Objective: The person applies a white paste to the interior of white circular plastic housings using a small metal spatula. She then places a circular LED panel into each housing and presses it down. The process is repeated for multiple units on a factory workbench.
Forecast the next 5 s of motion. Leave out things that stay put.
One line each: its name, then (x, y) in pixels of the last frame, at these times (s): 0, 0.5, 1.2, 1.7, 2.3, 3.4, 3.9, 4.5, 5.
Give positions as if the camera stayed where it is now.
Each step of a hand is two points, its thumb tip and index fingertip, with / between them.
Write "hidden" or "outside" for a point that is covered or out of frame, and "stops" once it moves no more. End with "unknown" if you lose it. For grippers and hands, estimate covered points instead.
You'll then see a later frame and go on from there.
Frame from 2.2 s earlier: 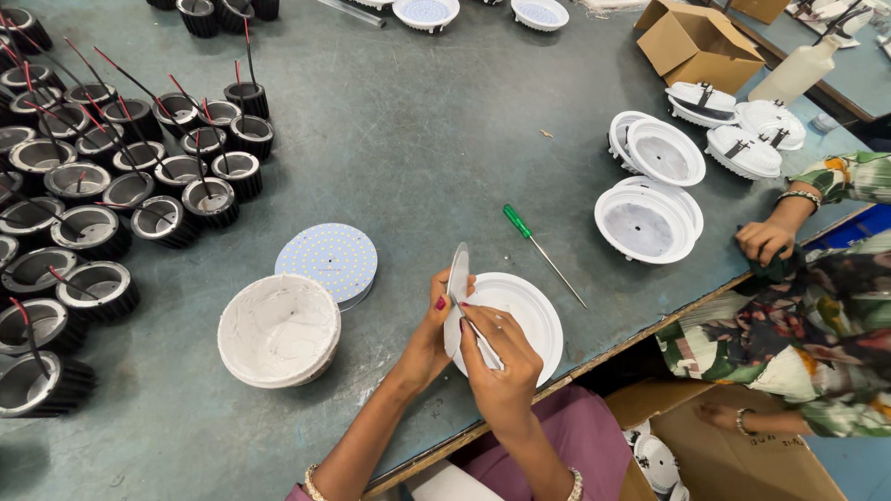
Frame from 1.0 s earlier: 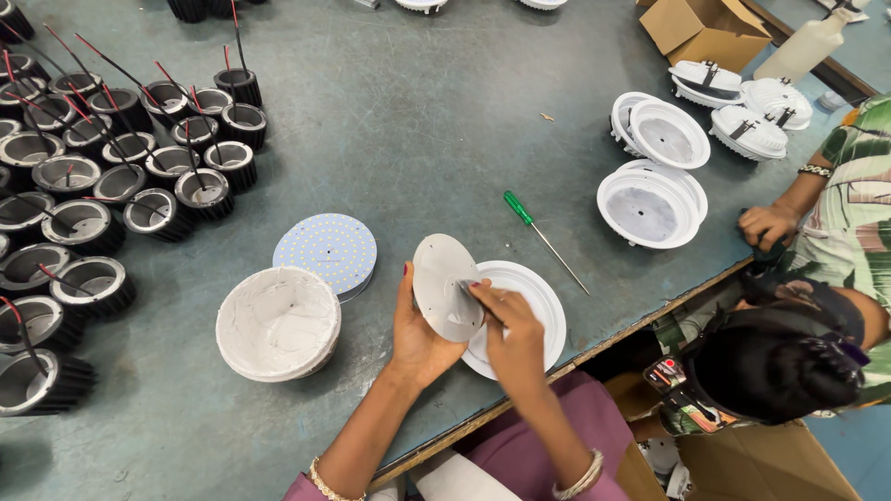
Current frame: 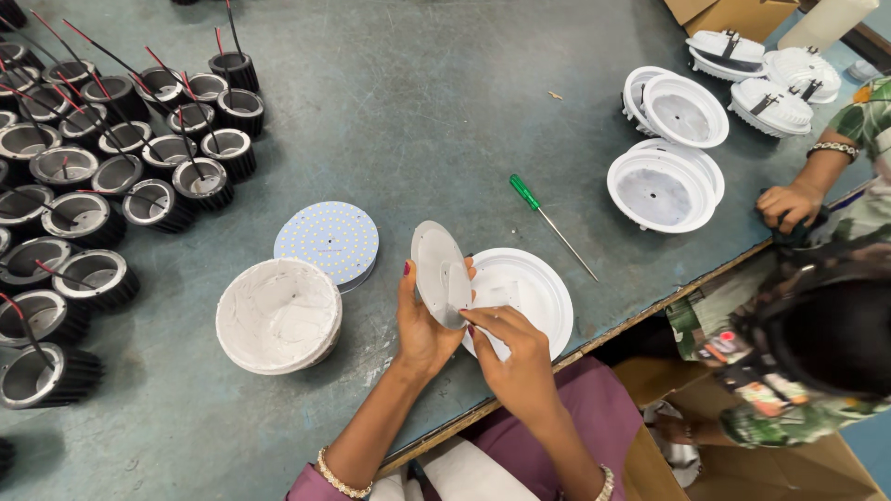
round LED panel: (441, 274) (446, 279) (458, 283) (457, 285) (459, 287) (452, 283) (432, 272) stops
small metal spatula: (466, 319) (482, 294) (509, 267) (466, 328) (482, 285) (480, 317) (437, 342) (536, 292) (507, 328)
left hand: (403, 265)/(465, 257) (416, 272)/(457, 255) (447, 299)/(448, 251) (417, 274)/(476, 264) (411, 266)/(470, 254) (405, 269)/(468, 256) (376, 263)/(449, 252) (413, 263)/(429, 241) (406, 265)/(443, 252)
right hand: (478, 330)/(465, 309) (484, 301)/(474, 280) (502, 272)/(507, 241) (477, 333)/(454, 306) (500, 308)/(485, 278) (477, 328)/(471, 305) (459, 364)/(434, 319) (540, 298)/(533, 285) (509, 340)/(501, 323)

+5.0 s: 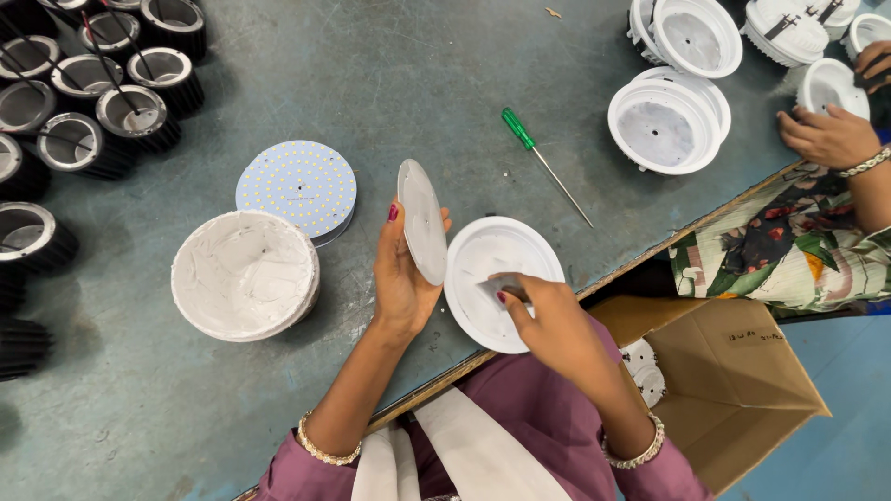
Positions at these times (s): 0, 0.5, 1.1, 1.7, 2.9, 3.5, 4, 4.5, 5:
round LED panel: (422, 223) (419, 217) (403, 212) (401, 221) (477, 281) (452, 217) (536, 14) outside outside
small metal spatula: (504, 287) (604, 277) (593, 271) (486, 249) (577, 217) (576, 215) (545, 231) (562, 232) (567, 214)
white round plastic housing: (504, 283) (504, 283) (504, 283) (504, 283) (504, 283) (465, 216) (538, 16) outside outside
white round plastic housing: (695, 35) (695, 35) (695, 35) (695, 35) (695, 35) (695, 35) (695, 35) (695, 35) (719, 13)
left hand: (389, 218)/(432, 200) (386, 209)/(428, 195) (359, 206)/(408, 185) (329, 219)/(412, 176) (474, 306)/(455, 248) (428, 224)/(407, 221) (538, 0)/outside outside outside
right hand: (506, 300)/(496, 280) (615, 283)/(614, 274) (604, 281)/(599, 265) (492, 270)/(487, 238) (583, 222)/(576, 209) (584, 218)/(573, 206) (553, 233)/(546, 224) (560, 233)/(555, 221) (571, 215)/(566, 201)

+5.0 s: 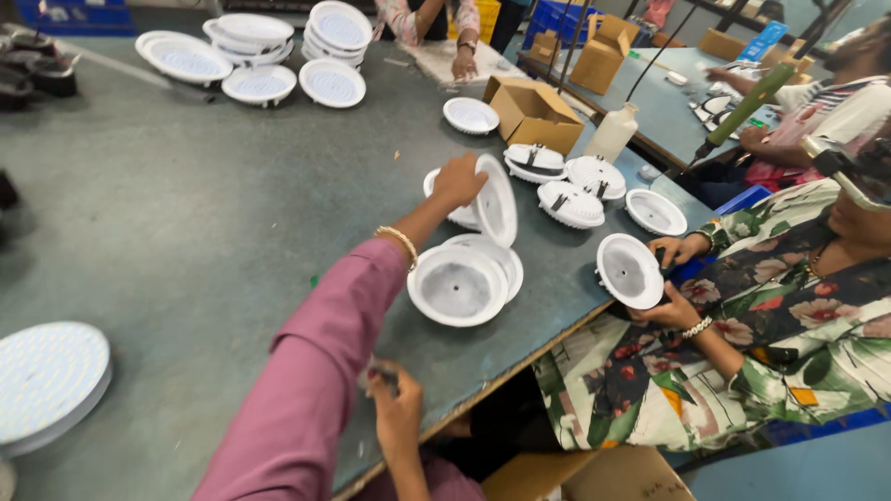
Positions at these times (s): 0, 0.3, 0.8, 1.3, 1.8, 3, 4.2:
small metal spatula: (376, 376) (378, 373) (264, 355) outside hidden hidden outside
white round plastic housing: (494, 202) (397, 245) (192, 465) stops
left hand: (486, 173)/(473, 170) (341, 234)/(341, 238) outside outside outside outside outside
right hand: (377, 377)/(377, 362) (385, 376)/(387, 366) (273, 360)/(273, 349) outside outside outside (9, 427)/(18, 403)

